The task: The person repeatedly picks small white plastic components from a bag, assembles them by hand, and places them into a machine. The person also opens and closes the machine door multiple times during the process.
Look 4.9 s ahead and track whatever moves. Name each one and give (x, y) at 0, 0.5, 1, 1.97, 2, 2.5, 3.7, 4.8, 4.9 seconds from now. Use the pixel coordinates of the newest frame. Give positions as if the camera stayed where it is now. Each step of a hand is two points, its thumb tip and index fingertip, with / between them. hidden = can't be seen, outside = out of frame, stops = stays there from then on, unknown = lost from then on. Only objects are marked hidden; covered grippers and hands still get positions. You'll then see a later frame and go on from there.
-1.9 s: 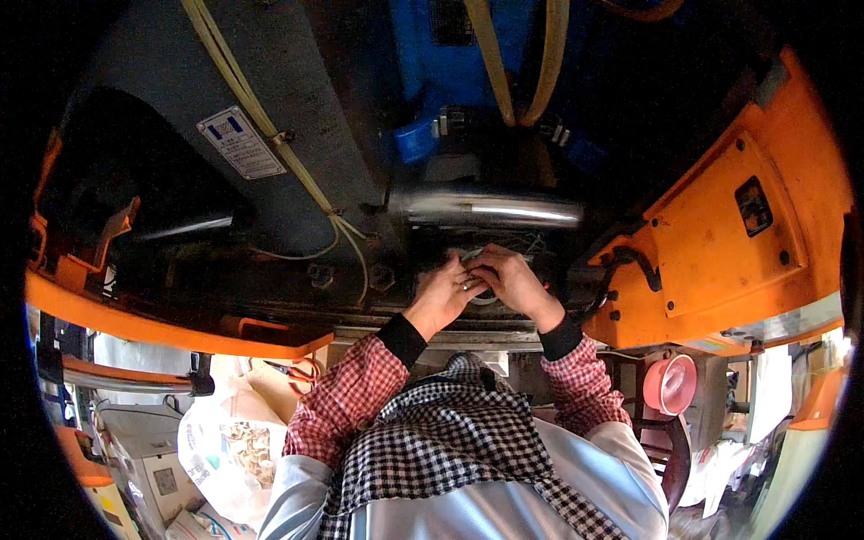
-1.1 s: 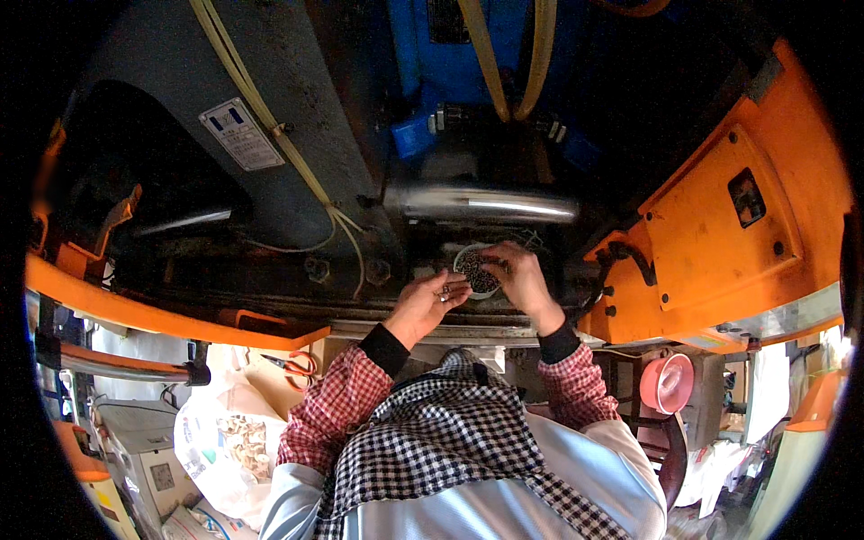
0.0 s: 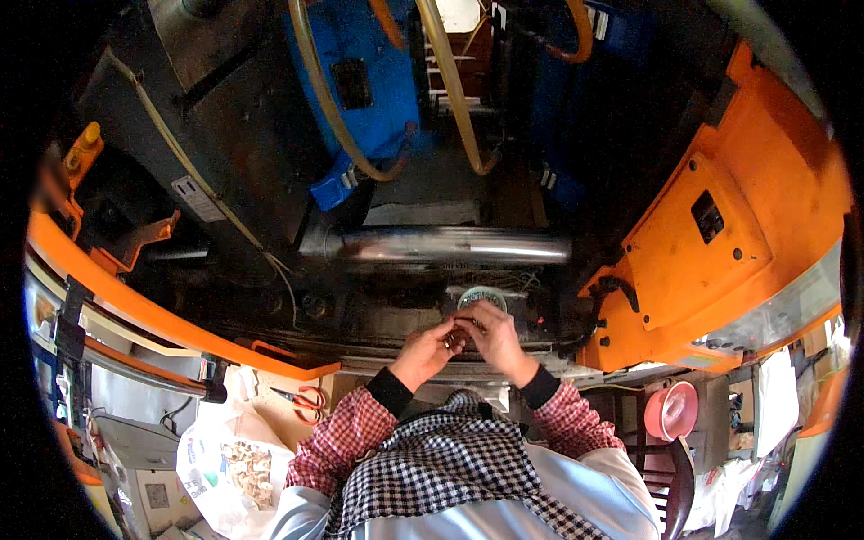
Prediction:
white plastic runner with discs: (437, 81) (437, 81) (400, 67) (259, 467) (241, 466) hidden hidden hidden hidden
handful of small metal inserts: (450, 342) (402, 335) (364, 406) (345, 462) (336, 461) (349, 378) (368, 337) (372, 281) (368, 281)
left hand: (448, 318)/(457, 323) (395, 323)/(403, 326) (358, 392)/(370, 400) (344, 460)/(355, 461) (337, 459)/(349, 461) (342, 369)/(354, 377) (361, 326)/(375, 319) (365, 270)/(378, 277) (366, 275)/(379, 271)
right hand: (465, 321)/(463, 313) (410, 292)/(410, 284) (427, 57)/(420, 61) (276, 454)/(272, 446) (279, 455)/(273, 447) (352, 374)/(350, 365) (389, 101)/(395, 99) (380, 266)/(380, 260) (381, 226)/(381, 222)

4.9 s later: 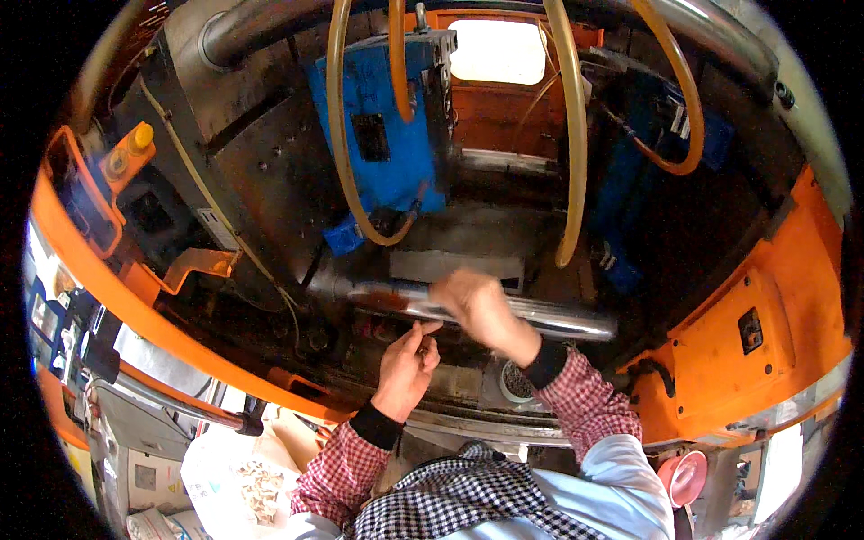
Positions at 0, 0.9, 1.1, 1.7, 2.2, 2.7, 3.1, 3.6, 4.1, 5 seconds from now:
handful of small metal inserts: (424, 339) (405, 379) (399, 379) (430, 365) (415, 356) (412, 373) (397, 386) (399, 387) (416, 351) hidden
left hand: (423, 333)/(435, 331) (399, 367)/(415, 368) (394, 366)/(411, 371) (421, 351)/(438, 367) (402, 342)/(427, 351) (401, 355)/(423, 360) (389, 370)/(408, 374) (393, 373)/(409, 373) (408, 343)/(418, 353) (397, 376)/(416, 384)
right hand: (447, 289)/(447, 285) (455, 140)/(456, 129) (462, 150)/(461, 128) (437, 364)/(434, 356) (424, 346)/(423, 342) (476, 144)/(479, 143) (461, 107)/(469, 99) (458, 122)/(469, 90) (430, 343)/(430, 330) (461, 89)/(466, 89)

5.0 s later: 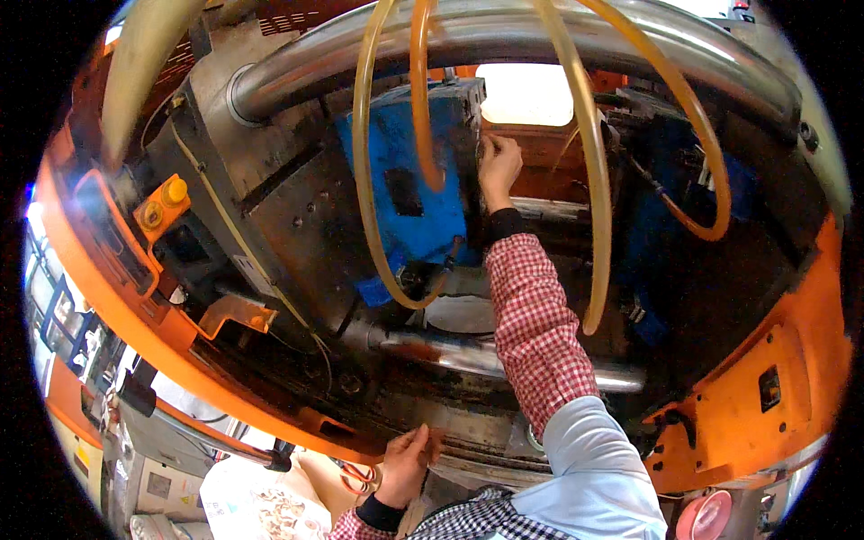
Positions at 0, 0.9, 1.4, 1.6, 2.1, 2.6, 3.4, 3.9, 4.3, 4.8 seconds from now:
orange sliding machine door: (169, 358) (169, 358) (169, 358) (169, 358) (169, 358) (169, 358) (538, 340) (494, 363) (407, 296) (407, 296)
left hand: (423, 426)/(440, 433) (434, 427)/(450, 434) (418, 443)/(436, 449) (410, 449)/(428, 455) (264, 476)/(235, 469) (276, 440)/(285, 447) outside/(640, 520) (700, 537)/(720, 504) outside outside
right hand: (486, 140)/(490, 140) (495, 175)/(486, 152) (497, 202)/(488, 179) (490, 203)/(481, 182) (492, 218)/(486, 203) (452, 450)/(465, 448) (495, 520)/(501, 515) (515, 521)/(513, 513) (393, 522)/(383, 512) (320, 506)/(312, 503)

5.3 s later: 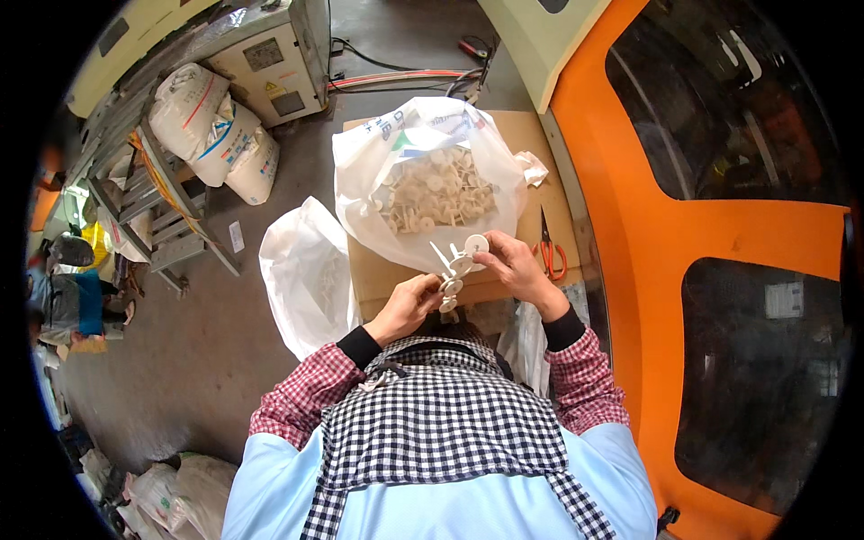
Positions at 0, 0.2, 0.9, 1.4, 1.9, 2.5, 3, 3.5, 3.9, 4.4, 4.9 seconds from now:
white plastic runner with discs: (455, 273) (445, 269) (411, 238) (419, 256) (403, 241) (423, 252) (386, 224) (396, 222) (391, 230) (387, 206) (417, 218)
left hand: (444, 295)/(445, 290) (427, 290)/(427, 287) (379, 270)/(381, 247) (401, 271)/(405, 270) (383, 269)/(389, 252) (401, 265)/(404, 260) (390, 237)/(394, 232) (400, 239)/(405, 238) (403, 254)/(402, 243) (397, 226)/(401, 222) (419, 233)/(427, 230)
right hand: (480, 255)/(480, 250) (474, 241)/(473, 241) (462, 222)/(471, 236) (459, 203)/(446, 211) (457, 210)/(461, 214) (459, 215)/(449, 209) (446, 204)/(435, 199) (443, 247)/(431, 226) (444, 241)/(442, 246) (438, 190)/(442, 192) (455, 250)/(441, 229)

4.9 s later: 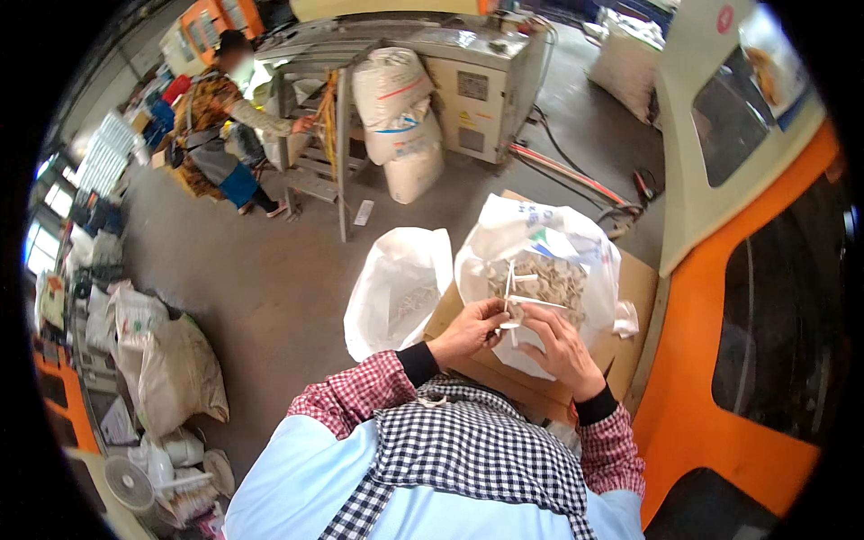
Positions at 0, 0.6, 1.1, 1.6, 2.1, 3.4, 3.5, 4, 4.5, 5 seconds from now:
white plastic runner with discs: (513, 301) (521, 312) (511, 326) (491, 336) (476, 331) (483, 320) (480, 317) (480, 339) (412, 310) (391, 312)
white plastic disc with stem: hidden hidden hidden hidden hidden (499, 356) (496, 349) (492, 353) (522, 326) hidden
left hand: (507, 313)/(515, 315) (506, 321)/(509, 317) (488, 325)/(496, 316) (465, 333)/(480, 321) (462, 317)/(459, 304) (475, 323)/(481, 336) (474, 321)/(480, 333) (463, 344)/(472, 332) (411, 319)/(412, 320) (387, 325)/(378, 319)
right hand: (524, 343)/(525, 321) (524, 333)/(525, 341) (542, 303)/(541, 279) (504, 352)/(499, 330) (492, 339)/(483, 332) (499, 351)/(496, 346) (501, 348)/(498, 345) (498, 350)/(494, 351) (533, 320)/(514, 325) (559, 301)/(562, 303)

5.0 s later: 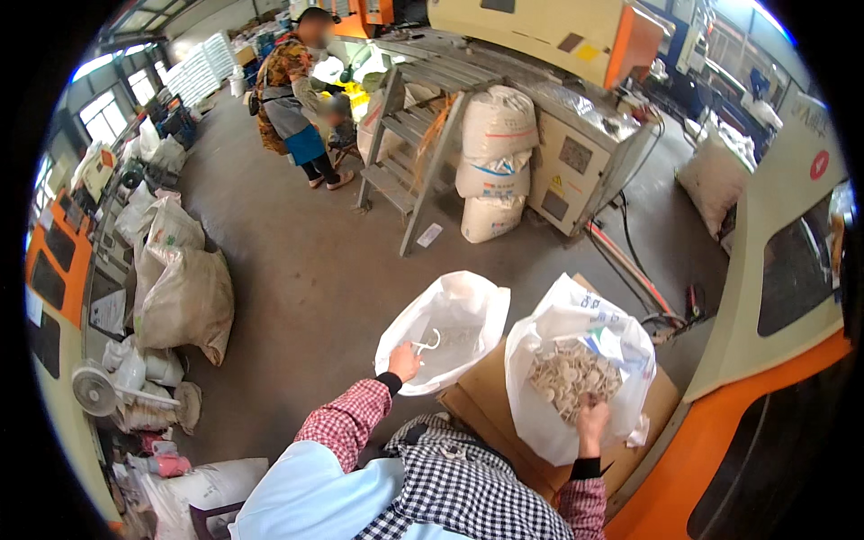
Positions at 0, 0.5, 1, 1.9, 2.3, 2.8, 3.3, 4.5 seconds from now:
orange sliding machine door: (743, 472) (743, 472) (743, 472) hidden hidden hidden (797, 453) outside
left hand: (417, 356)/(411, 347) (392, 188)/(393, 186) (510, 429)/(511, 424) unknown
right hand: (587, 394)/(588, 396) (552, 407)/(552, 408) (553, 454)/(559, 449) outside outside unknown

